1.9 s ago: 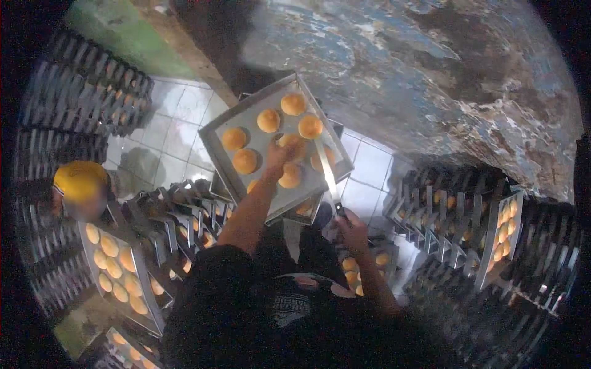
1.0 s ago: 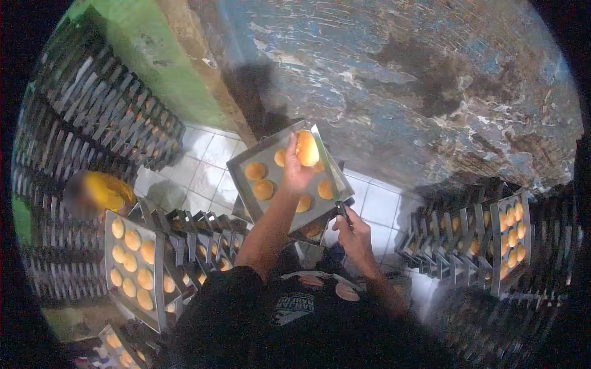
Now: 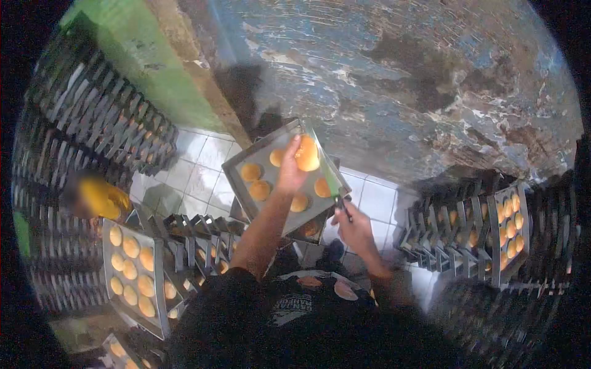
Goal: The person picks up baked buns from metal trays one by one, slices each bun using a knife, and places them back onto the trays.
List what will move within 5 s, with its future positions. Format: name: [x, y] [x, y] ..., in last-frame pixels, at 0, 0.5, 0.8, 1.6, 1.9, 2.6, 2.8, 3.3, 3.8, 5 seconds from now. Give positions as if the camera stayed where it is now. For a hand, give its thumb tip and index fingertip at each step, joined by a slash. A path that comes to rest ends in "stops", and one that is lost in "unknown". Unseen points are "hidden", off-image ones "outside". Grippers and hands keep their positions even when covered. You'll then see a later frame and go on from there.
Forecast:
long knife with black handle: [331, 177] [331, 189] [325, 186] [302, 181] [323, 228] [333, 206] [326, 187] [324, 181] [333, 178] [323, 194]
round golden bun: [307, 153] [310, 164] [307, 163] [301, 177] [291, 176] stops
round golden bun: [298, 202] [298, 202] [298, 202] [298, 202] [298, 202] [305, 194] [300, 176] [298, 154] [314, 168] [308, 172]
left hand: [297, 138]/[308, 136] [305, 149]/[313, 147] [301, 147]/[309, 146] [293, 160]/[299, 159] [276, 165]/[277, 167] [306, 191]/[304, 190] [283, 166]/[296, 165] [282, 143]/[294, 139] [303, 154]/[315, 151] [304, 158]/[311, 155]
right hand: [338, 212]/[338, 200] [339, 216]/[337, 205] [337, 212]/[335, 204] [310, 206]/[309, 200] [334, 255]/[337, 253] [339, 232]/[338, 230] [334, 216]/[331, 211] [334, 216]/[336, 201] [340, 211]/[339, 201] [335, 224]/[333, 217]

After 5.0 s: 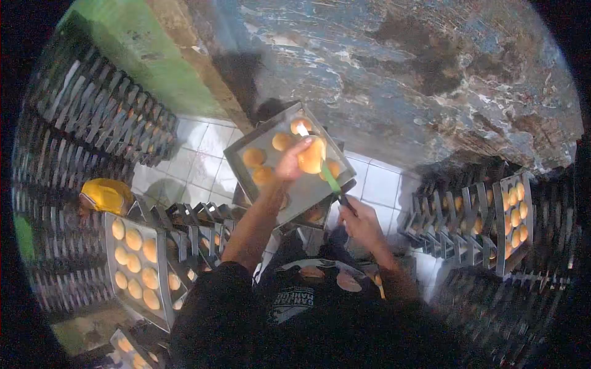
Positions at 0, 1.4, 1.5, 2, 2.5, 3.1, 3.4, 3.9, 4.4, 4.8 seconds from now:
long knife with black handle: [329, 177] [345, 236] [352, 245] [341, 213] [303, 160] [316, 166] [317, 154] [312, 179] [307, 192] [302, 197]
round golden bun: [312, 155] [305, 178] stops
round golden bun: [282, 200] [282, 200] [272, 196] [284, 201] [275, 147] [288, 146] [303, 154] [290, 159] [284, 168] [282, 170]
left hand: [308, 140]/[315, 137] [285, 179]/[285, 181] [278, 189]/[268, 187] [290, 201]/[277, 198] [254, 139]/[268, 133] [271, 132]/[284, 128] [290, 141]/[299, 138] [277, 143]/[288, 141] [269, 152]/[278, 150] [267, 157]/[277, 155]
right hand: [341, 208]/[339, 201] [355, 263]/[354, 260] [359, 267]/[358, 263] [346, 226]/[347, 226] [319, 195]/[316, 184] [333, 200]/[330, 191] [330, 190]/[328, 179] [328, 208]/[326, 199] [322, 217]/[321, 211] [311, 218]/[312, 210]

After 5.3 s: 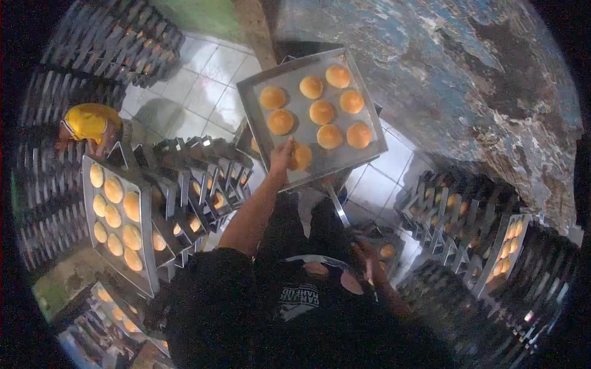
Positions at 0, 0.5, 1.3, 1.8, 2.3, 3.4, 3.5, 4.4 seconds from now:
long knife with black handle: [341, 212] [338, 193] [377, 150] [393, 150] [394, 141] [369, 173] [368, 165] [318, 173]
round golden bun: [280, 122] [284, 119] [334, 102] [356, 110] [370, 135] [348, 139] [358, 149] [306, 143]
left hand: [289, 137]/[292, 141] [295, 119]/[278, 119] [310, 80]/[329, 75] [337, 86]/[358, 86] [358, 107]/[374, 106] [346, 114]/[353, 107] [358, 125]/[364, 118] [300, 116]/[306, 117]
right hand: [352, 245]/[352, 240] [347, 231]/[349, 226] [383, 207]/[393, 180] [395, 202]/[403, 179] [395, 192]/[395, 174] [380, 209]/[381, 188] [375, 206]/[378, 185] [328, 200]/[331, 182]

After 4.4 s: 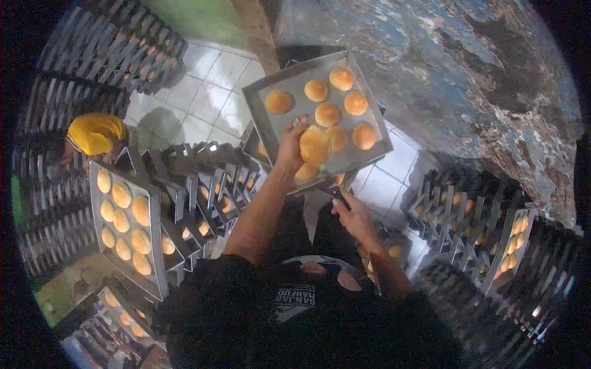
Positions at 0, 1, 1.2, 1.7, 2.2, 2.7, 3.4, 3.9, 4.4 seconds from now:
long knife with black handle: [325, 173] [330, 171] [357, 139] [364, 132] [390, 148] [398, 137] [387, 163] [370, 142] [349, 163]
round golden bun: [313, 145] [285, 138] stops
round golden bun: [278, 101] [282, 99] [297, 97] [322, 96] [350, 107] [370, 126] [352, 127] [358, 135] [327, 128]
left hand: [306, 119]/[312, 119] [288, 97]/[271, 98] [301, 93]/[292, 90] [295, 79]/[315, 76] [333, 88]/[351, 85] [362, 106]/[373, 102] [359, 112]/[360, 97] [364, 123]/[360, 109] [329, 113]/[327, 100]
right hand: [336, 200]/[338, 182] [339, 208]/[338, 205] [353, 182]/[351, 179] [377, 184]/[379, 165] [401, 197]/[406, 178] [404, 184]/[408, 165] [399, 197]/[403, 178] [384, 180]/[388, 162] [363, 194]/[366, 178]

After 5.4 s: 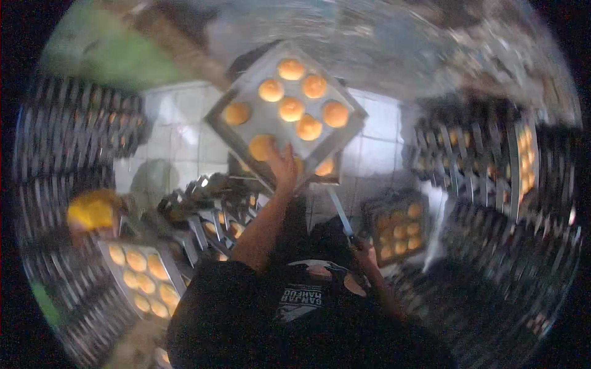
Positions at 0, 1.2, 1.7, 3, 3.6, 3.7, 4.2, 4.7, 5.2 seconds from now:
long knife with black handle: [344, 220] [389, 276] [427, 244] [348, 125] [294, 83] [303, 88] [330, 84] [333, 99] [354, 128]
square metal baking tray: [399, 231] [413, 238] [359, 156] [278, 115] stops
round golden bun: [398, 218] [409, 229] [327, 157] [251, 116] [255, 87] [260, 84] [310, 98] [301, 98] [303, 105]
round golden bun: [383, 222] [392, 240] [312, 187] [239, 153] stops
left hand: [288, 144]/[272, 138] [393, 229]/[386, 227] [284, 179]/[279, 174] [260, 115]/[251, 109] [221, 81]/[238, 67] [227, 78]/[241, 65] [299, 78]/[305, 68] [295, 81]/[294, 65] [298, 90]/[298, 82]
right hand: [352, 247]/[354, 240] [373, 295]/[373, 295] [412, 271]/[413, 262] [357, 160]/[357, 155] [332, 129]/[329, 103] [340, 134]/[339, 109] [361, 137]/[363, 110] [369, 148]/[367, 120] [379, 160]/[374, 134]

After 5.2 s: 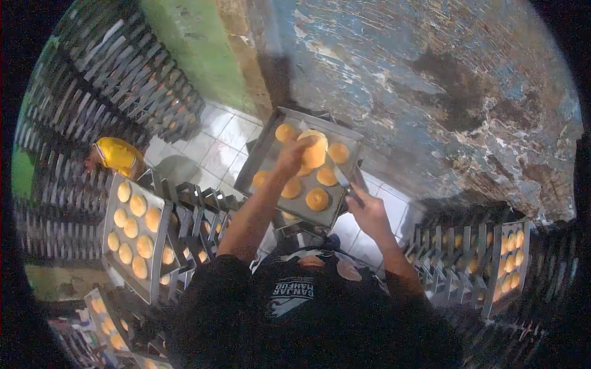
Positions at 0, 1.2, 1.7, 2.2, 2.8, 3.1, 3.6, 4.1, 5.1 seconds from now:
long knife with black handle: [338, 173] [286, 176] [316, 200] [302, 165] [326, 177] [327, 174] [314, 174] [302, 166] [287, 184]
round golden bun: [313, 149] [277, 155] [270, 156] stops
round golden bun: [261, 180] [261, 180] [265, 180] [278, 170] [303, 159] [307, 159] [299, 166] [299, 169] [275, 169]
left hand: [313, 138]/[316, 136] [270, 144]/[273, 145] [266, 172]/[256, 168] [276, 165]/[278, 163] [293, 141]/[301, 140] [302, 141]/[308, 139] [296, 149]/[300, 148] [299, 153]/[302, 153] [270, 153]/[271, 152]
right hand: [348, 200]/[351, 183] [292, 192]/[297, 184] [321, 228]/[324, 224] [311, 196]/[316, 185] [334, 211]/[341, 196] [335, 208]/[342, 191] [323, 206]/[328, 192] [311, 196]/[318, 179] [299, 205]/[301, 190]

